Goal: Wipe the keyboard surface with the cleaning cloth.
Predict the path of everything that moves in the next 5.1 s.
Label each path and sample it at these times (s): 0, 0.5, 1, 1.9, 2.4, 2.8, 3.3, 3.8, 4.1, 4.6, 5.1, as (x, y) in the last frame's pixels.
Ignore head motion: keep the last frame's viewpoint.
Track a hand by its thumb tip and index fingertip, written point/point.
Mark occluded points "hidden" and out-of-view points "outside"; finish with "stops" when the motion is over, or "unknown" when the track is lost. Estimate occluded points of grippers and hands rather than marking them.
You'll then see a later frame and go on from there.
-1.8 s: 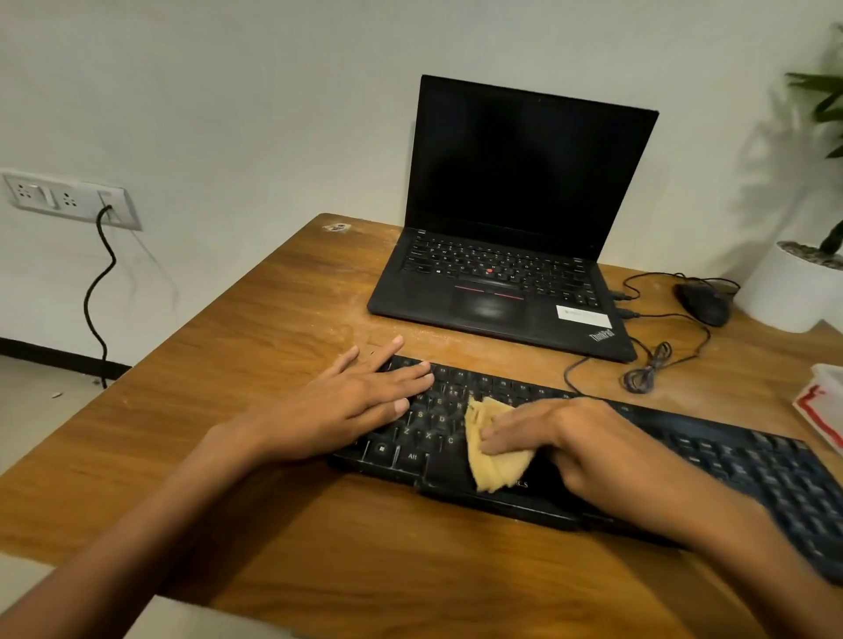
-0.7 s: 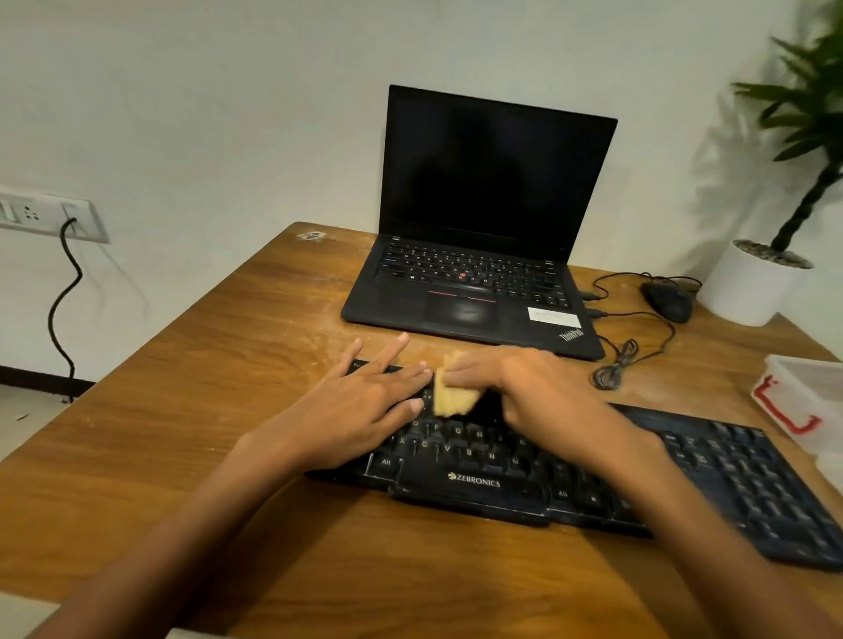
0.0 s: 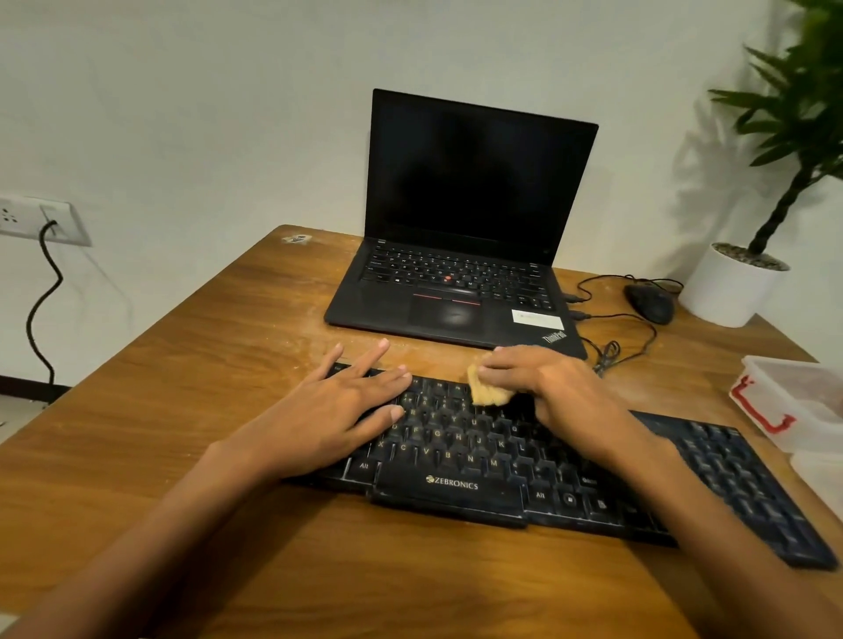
yellow cleaning cloth: (489, 385) (461, 399) (473, 433) (444, 461) (427, 424) (447, 456) (499, 497) (494, 468) (477, 504) (492, 461) (491, 444)
left hand: (403, 408)/(421, 363) (401, 408)/(420, 365) (412, 416)/(420, 359) (415, 415)/(417, 360) (402, 408)/(417, 360) (404, 407)/(415, 359) (415, 425)/(432, 378) (417, 434)/(433, 377) (419, 430)/(434, 377) (451, 435)/(461, 380) (460, 456)/(464, 387)
right hand: (523, 394)/(474, 366) (516, 426)/(453, 405) (516, 445)/(448, 431) (484, 460)/(426, 451) (446, 451)/(399, 434) (464, 497)/(406, 481) (548, 541)/(480, 522) (535, 473)/(478, 436) (523, 524)/(454, 499) (534, 473)/(465, 439) (537, 484)/(479, 443)

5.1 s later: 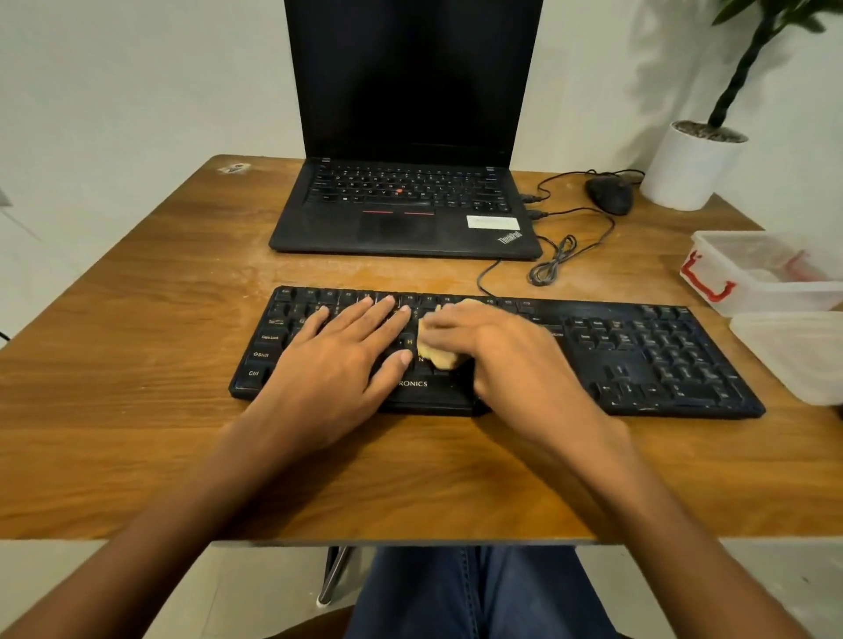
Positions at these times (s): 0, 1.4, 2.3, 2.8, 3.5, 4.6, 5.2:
yellow cleaning cloth: (441, 340) (463, 300) (434, 327) (468, 328) (486, 347) (561, 360) (503, 464)
left hand: (405, 350)/(411, 290) (400, 333)/(394, 269) (401, 330)/(395, 267) (453, 340)/(446, 278) (439, 340)/(440, 279) (470, 348)/(478, 287) (468, 351)/(477, 289)
right hand: (487, 370)/(430, 340) (506, 302)/(450, 284) (479, 328)/(423, 316) (510, 351)/(455, 334) (530, 371)/(475, 349) (593, 399)/(551, 362) (541, 471)/(476, 452)

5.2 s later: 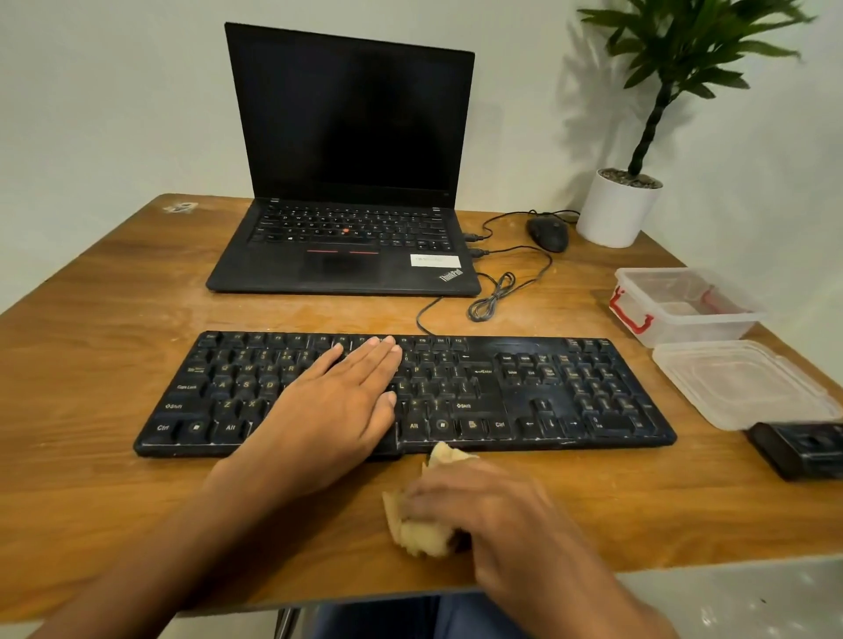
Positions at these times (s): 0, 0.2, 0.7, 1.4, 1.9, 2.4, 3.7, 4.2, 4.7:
yellow cleaning cloth: (427, 507) (463, 367) (449, 368) (513, 340) (479, 355) (508, 357) (478, 342) (497, 340) (545, 385)
left hand: (389, 392)/(407, 328) (393, 393)/(407, 327) (391, 392)/(407, 325) (454, 373)/(451, 316) (441, 378)/(442, 316) (440, 377)/(441, 317) (480, 376)/(469, 325) (506, 381)/(492, 328) (501, 381)/(488, 327)
right hand: (466, 512)/(397, 496) (493, 359)/(443, 335) (483, 390)/(424, 361) (544, 334)/(502, 318) (498, 347)/(462, 336) (530, 355)/(483, 338) (487, 333)/(466, 327) (518, 341)/(488, 328) (563, 384)/(525, 370)

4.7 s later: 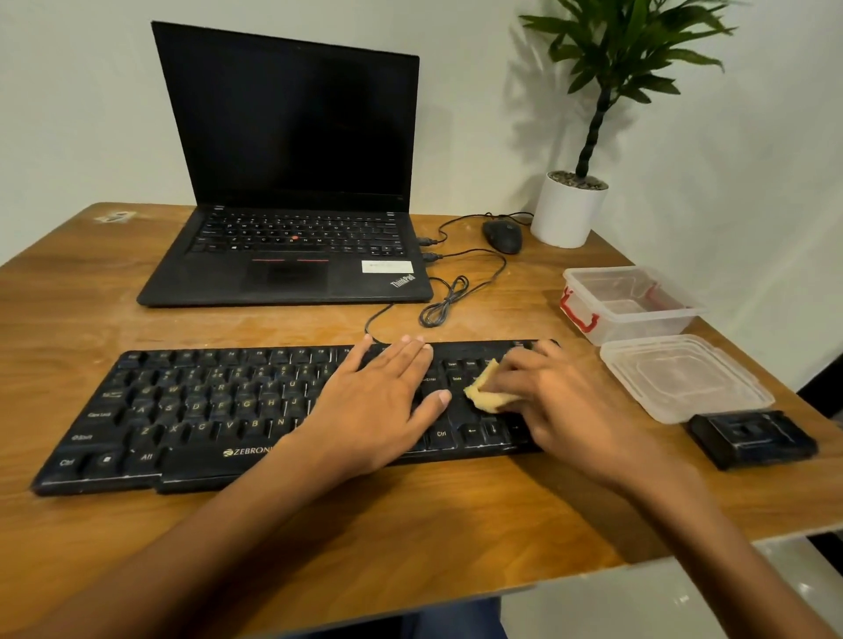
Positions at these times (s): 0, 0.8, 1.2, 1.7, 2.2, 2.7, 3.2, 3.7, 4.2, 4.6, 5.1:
yellow cleaning cloth: (491, 390) (499, 396) (507, 410) (514, 391) (482, 395) (503, 408) (534, 387) (536, 396) (526, 372) (510, 348) (522, 358)
left hand: (447, 388)/(435, 333) (446, 386)/(435, 332) (449, 385)/(434, 332) (451, 386)/(436, 332) (442, 384)/(437, 331) (443, 385)/(437, 332) (441, 387)/(436, 334) (476, 375)/(464, 325) (488, 384)/(484, 334) stops
right hand: (509, 388)/(471, 375) (524, 414)/(489, 393) (544, 444)/(507, 426) (542, 412)/(507, 392) (517, 418)/(480, 394) (515, 490)/(453, 431) (570, 417)/(518, 379) (566, 427)/(519, 384) (565, 397)/(520, 369) (544, 365)/(498, 334) (548, 369)/(511, 341)

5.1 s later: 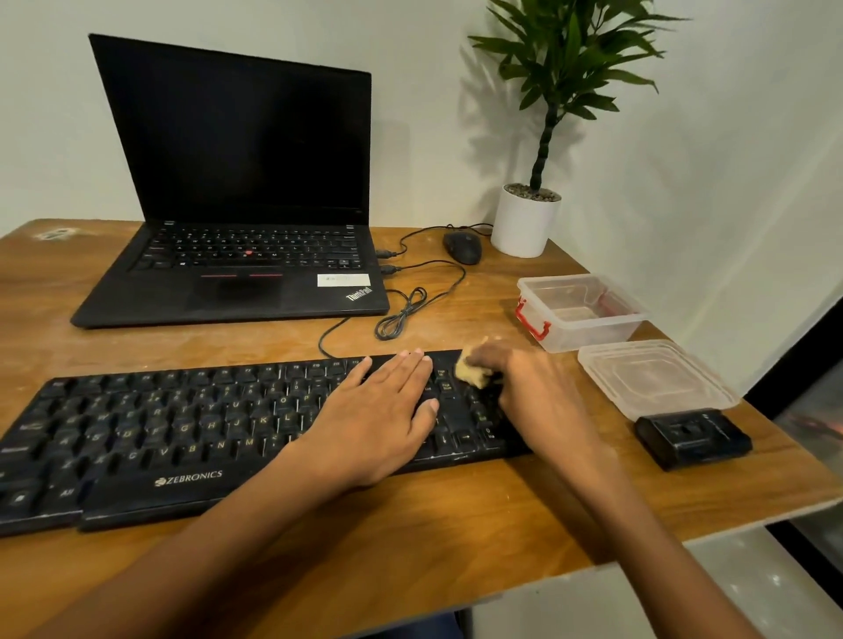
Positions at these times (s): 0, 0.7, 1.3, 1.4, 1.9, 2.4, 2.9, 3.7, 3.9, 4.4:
yellow cleaning cloth: (474, 368) (454, 437) (471, 464) (529, 454) (533, 442) (567, 419) (507, 356) (490, 338) (487, 346) (305, 385)
left hand: (435, 396)/(433, 345) (435, 397)/(433, 346) (436, 397)/(434, 348) (436, 396)/(434, 347) (434, 396)/(434, 347) (436, 397)/(434, 346) (436, 397)/(434, 346) (436, 396)/(430, 344) (436, 392)/(425, 336) (273, 355)/(290, 360)
right hand: (499, 378)/(463, 352) (475, 481)/(443, 433) (468, 511)/(460, 464) (522, 503)/(515, 458) (531, 494)/(520, 446) (568, 437)/(557, 403) (494, 356)/(493, 331) (492, 323)/(482, 319) (467, 312)/(465, 302) (316, 344)/(330, 316)

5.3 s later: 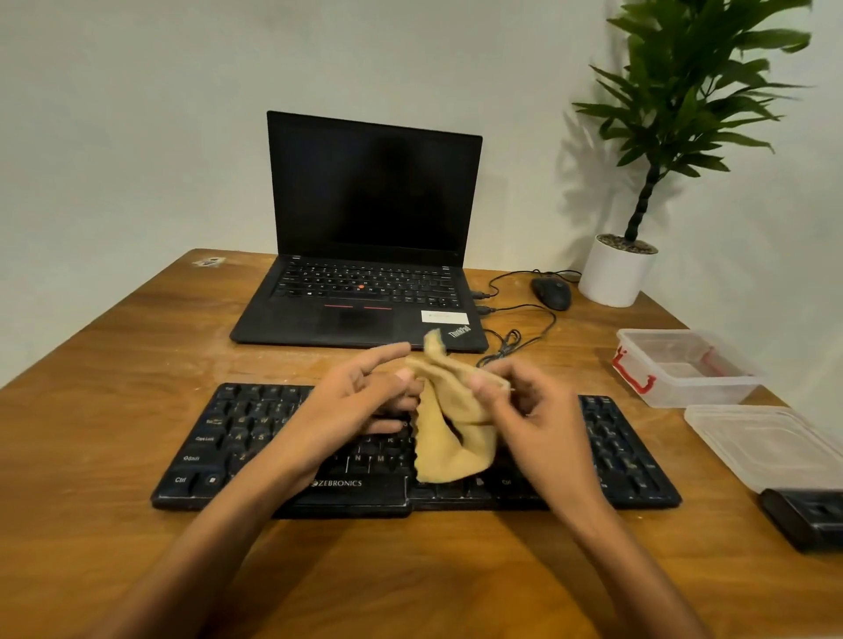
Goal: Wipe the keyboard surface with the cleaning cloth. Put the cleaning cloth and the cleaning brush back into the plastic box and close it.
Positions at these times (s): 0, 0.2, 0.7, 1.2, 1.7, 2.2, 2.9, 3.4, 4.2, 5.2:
yellow cleaning cloth: (452, 415) (495, 414) (507, 439) (519, 451) (526, 447) (502, 414) (508, 418) (500, 411) (708, 344) (685, 370)
left hand: (413, 372)/(420, 342) (469, 405)/(457, 343) (498, 466)/(498, 404) (482, 477)/(507, 436) (496, 497)/(506, 452) (445, 393)/(448, 388) (494, 442)/(493, 382) (443, 431)/(456, 408) (681, 369)/(674, 331) (709, 382)/(657, 368)
right hand: (468, 376)/(461, 383) (546, 372)/(551, 356) (547, 412)/(551, 415) (581, 422)/(586, 420) (587, 477)/(566, 446) (563, 391)/(568, 421) (544, 451)/(523, 395) (563, 435)/(542, 402) (764, 347)/(754, 334) (710, 348)/(708, 352)

